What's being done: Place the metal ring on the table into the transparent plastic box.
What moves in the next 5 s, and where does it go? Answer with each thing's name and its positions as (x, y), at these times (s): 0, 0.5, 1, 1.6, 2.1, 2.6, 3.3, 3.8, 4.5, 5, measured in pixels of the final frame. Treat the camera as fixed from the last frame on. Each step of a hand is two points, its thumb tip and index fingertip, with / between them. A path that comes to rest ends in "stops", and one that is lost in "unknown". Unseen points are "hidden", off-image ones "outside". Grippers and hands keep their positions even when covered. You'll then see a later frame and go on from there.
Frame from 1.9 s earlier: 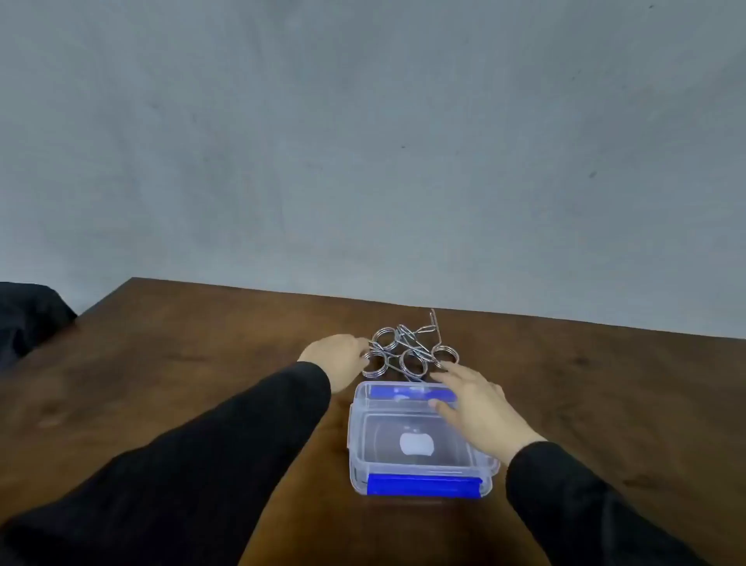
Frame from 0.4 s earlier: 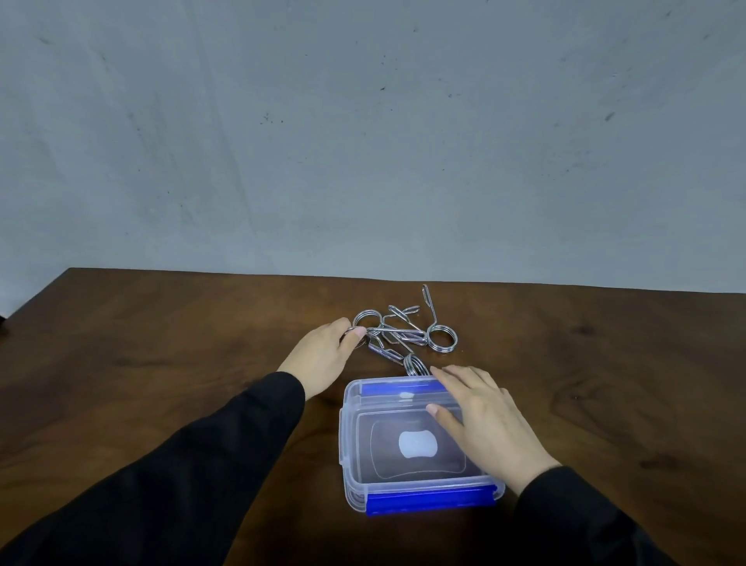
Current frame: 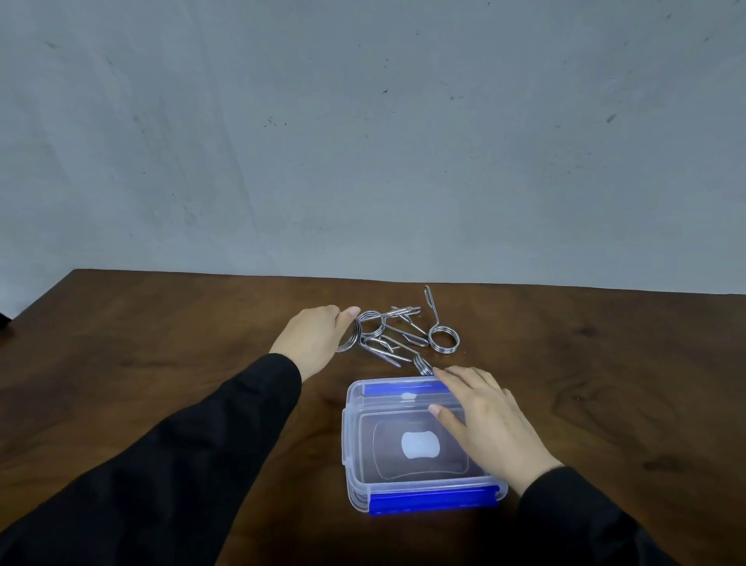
metal spring ring clip: (359, 340) (418, 355) (396, 442) (393, 438) (395, 436) (395, 436) (395, 436) (395, 436) (395, 436) hidden
metal spring ring clip: (421, 363) (421, 363) (421, 363) (419, 367) (414, 351) (446, 420) (424, 438) (436, 433) (443, 436) (443, 436)
metal spring ring clip: (380, 324) (380, 324) (380, 324) (380, 324) (380, 324) (380, 324) (387, 320) (388, 335) (435, 352) (415, 434)
left hand: (352, 308)/(336, 332) (401, 356)/(376, 359) (358, 349)/(366, 344) (397, 370)/(416, 342) (404, 357)/(402, 340) (441, 428)/(432, 409) (394, 329)/(398, 328) (386, 341)/(383, 341) (418, 349)/(412, 353) (414, 449)/(413, 392)
right hand: (429, 405)/(434, 363) (458, 338)/(431, 330) (416, 457)/(404, 426) (412, 453)/(396, 412) (441, 370)/(433, 380) (440, 448)/(427, 397) (423, 433)/(412, 411) (440, 405)/(424, 404) (449, 364)/(444, 323) (428, 459)/(405, 410)

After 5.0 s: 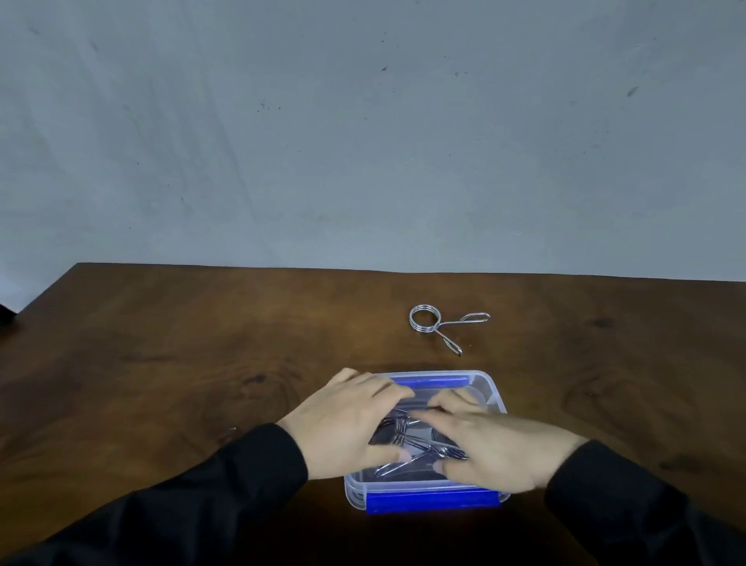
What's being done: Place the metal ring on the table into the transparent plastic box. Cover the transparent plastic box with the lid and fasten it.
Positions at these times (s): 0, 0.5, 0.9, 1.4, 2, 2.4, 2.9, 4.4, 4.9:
metal spring ring clip: (414, 436) (408, 437) (407, 439) (399, 429) (421, 450) (421, 450) (421, 450) (421, 450) hidden
metal spring ring clip: (437, 324) (437, 324) (431, 323) (434, 325) (446, 311) (455, 401) (450, 416) (450, 416) hidden
clear plastic box with blue latches: (427, 443) (427, 443) (427, 443) (427, 443) (427, 443) (427, 443) (425, 436) (416, 425) (420, 436)
clear plastic lid with label: (421, 439) (421, 439) (421, 439) (421, 439) (421, 438) (422, 437) (422, 436) (392, 331) (413, 386)
left hand: (414, 450)/(414, 389) (398, 454)/(394, 399) (405, 454)/(397, 397) (406, 445)/(401, 389) (460, 409)/(423, 307) (417, 443)/(429, 360) (379, 379)/(387, 365) (332, 336)/(345, 324) (344, 414)/(381, 412)
right hand: (429, 460)/(407, 408) (418, 455)/(401, 399) (428, 347)/(439, 308) (448, 340)/(441, 314) (414, 327)/(433, 281) (465, 391)/(464, 399) (486, 411)/(482, 400) (483, 403)/(472, 421) (483, 368)/(466, 365)

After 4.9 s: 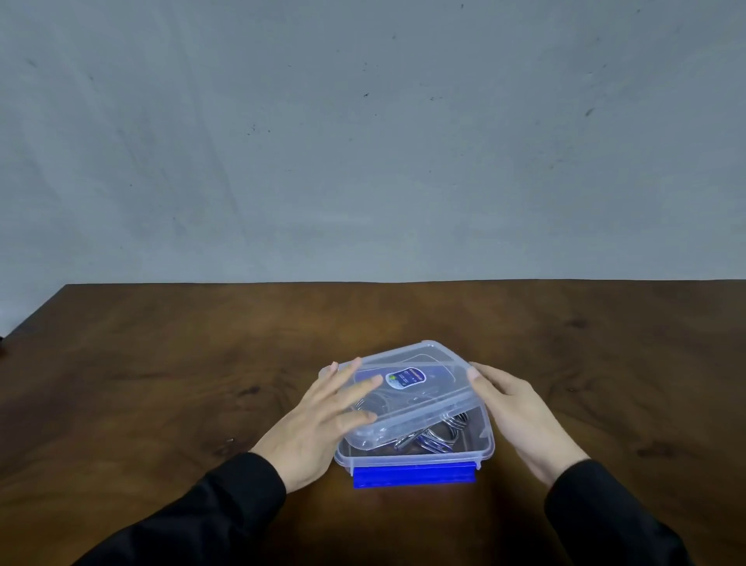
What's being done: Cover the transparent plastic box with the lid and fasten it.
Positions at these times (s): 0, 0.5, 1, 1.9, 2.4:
clear plastic box with blue latches: (414, 438) (414, 438) (403, 423) (399, 403) (405, 394)
clear plastic lid with label: (404, 387) (410, 405) (402, 402) (400, 387) (406, 376)
left hand: (339, 418)/(375, 412) (336, 417)/(360, 416) (351, 386)/(344, 371) (374, 408)/(358, 381) (377, 388)/(365, 360)
right hand: (469, 366)/(453, 364) (477, 422)/(477, 398) (474, 400)/(472, 377) (435, 405)/(440, 385) (445, 390)/(437, 374)

